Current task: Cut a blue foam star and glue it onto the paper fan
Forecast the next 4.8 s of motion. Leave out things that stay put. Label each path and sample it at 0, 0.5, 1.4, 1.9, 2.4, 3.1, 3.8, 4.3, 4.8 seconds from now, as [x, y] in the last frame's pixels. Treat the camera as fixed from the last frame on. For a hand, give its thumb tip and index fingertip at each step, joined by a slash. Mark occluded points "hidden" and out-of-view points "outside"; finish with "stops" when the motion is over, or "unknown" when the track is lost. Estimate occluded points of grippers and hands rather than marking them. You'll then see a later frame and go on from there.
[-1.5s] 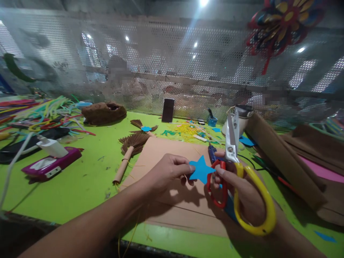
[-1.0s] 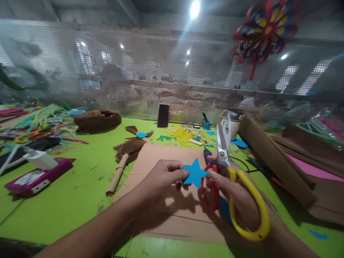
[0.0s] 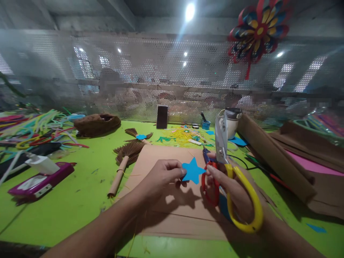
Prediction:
blue foam star: [193, 171] [194, 173] [196, 175] [198, 174] [198, 174] [191, 171] [188, 164] [184, 154] [179, 152]
red and yellow scissors: [224, 171] [223, 171] [224, 177] [225, 178] [226, 179] [222, 178] [222, 167] [222, 161] [223, 153]
left hand: [187, 175]/[186, 182] [189, 174]/[187, 182] [190, 176]/[190, 184] [183, 158]/[191, 180] [183, 159]/[192, 179] [189, 174]/[189, 179] [183, 166]/[188, 178] [181, 158]/[185, 169] [178, 159]/[177, 162]

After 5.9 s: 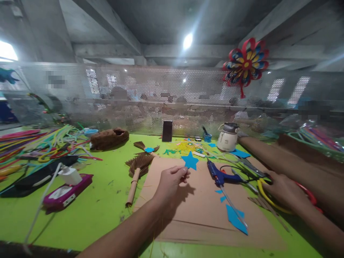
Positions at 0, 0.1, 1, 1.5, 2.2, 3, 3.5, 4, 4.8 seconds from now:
blue foam star: [190, 161] [190, 161] [197, 164] [214, 160] [194, 186] [194, 187] [194, 186] [202, 169] [199, 172]
brown pleated paper fan: [138, 169] [138, 169] [138, 169] [138, 169] [138, 169] [129, 166] [151, 147] [184, 142] [178, 148]
left hand: [189, 168]/[191, 173] [189, 168]/[191, 174] [194, 171]/[196, 177] [189, 169]/[191, 169] [142, 159]/[139, 163] [126, 172]/[124, 179] [158, 165]/[157, 165] [189, 157]/[188, 163] [183, 160]/[184, 163]

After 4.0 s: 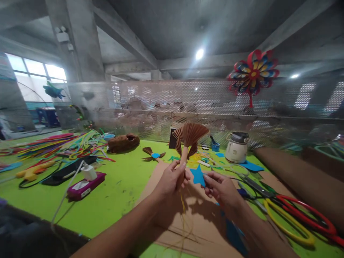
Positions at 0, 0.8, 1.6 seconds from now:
blue foam star: [198, 176] [197, 179] [187, 178]
brown pleated paper fan: [185, 149] [180, 154] [186, 156]
blue hot glue gun: [243, 193] [243, 193] [220, 184]
left hand: [186, 163]/[186, 169] [182, 166]/[184, 169] [187, 172]/[189, 174]
right hand: [204, 176]/[201, 177] [202, 179]/[203, 185] [236, 190]/[225, 185]

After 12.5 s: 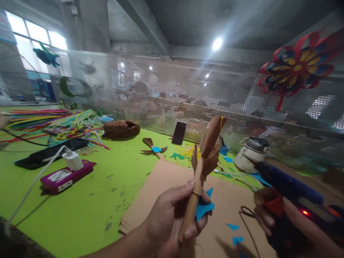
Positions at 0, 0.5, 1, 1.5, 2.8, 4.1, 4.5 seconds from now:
brown pleated paper fan: [202, 165] [199, 157] [192, 153] [209, 170] [213, 177] [208, 174] [208, 174]
blue hot glue gun: [293, 195] [215, 198] [212, 183] [221, 199] stops
left hand: [192, 183]/[207, 199] [192, 178]/[201, 188] [187, 175]/[194, 180] [199, 188]/[207, 197] [202, 193]/[214, 208] [199, 191]/[210, 205] [199, 191]/[210, 205]
right hand: [275, 202]/[263, 195] [218, 209]/[217, 204] [215, 191]/[216, 181] [227, 173]/[216, 166] [226, 180]/[225, 177] [224, 180]/[233, 170] [227, 180]/[232, 167]

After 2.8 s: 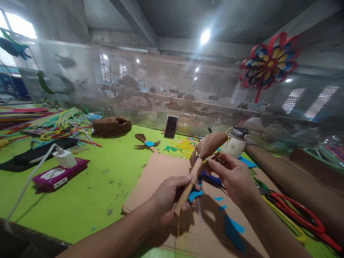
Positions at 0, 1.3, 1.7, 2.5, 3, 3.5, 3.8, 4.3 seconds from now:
brown pleated paper fan: [199, 161] [196, 159] [195, 159] [184, 148] [186, 148] [191, 152] [193, 153] [193, 154]
left hand: [191, 175]/[200, 185] [189, 174]/[198, 184] [188, 174]/[197, 184] [183, 165]/[191, 175] [188, 167]/[191, 177] [189, 172]/[190, 184] [188, 174]/[189, 186] [189, 176]/[188, 189]
right hand: [209, 162]/[208, 160] [207, 162]/[215, 154] [210, 162]/[214, 151] [197, 180]/[193, 171] [195, 182]/[191, 168] [192, 183]/[186, 173] [195, 184]/[185, 174] [190, 184]/[185, 176]

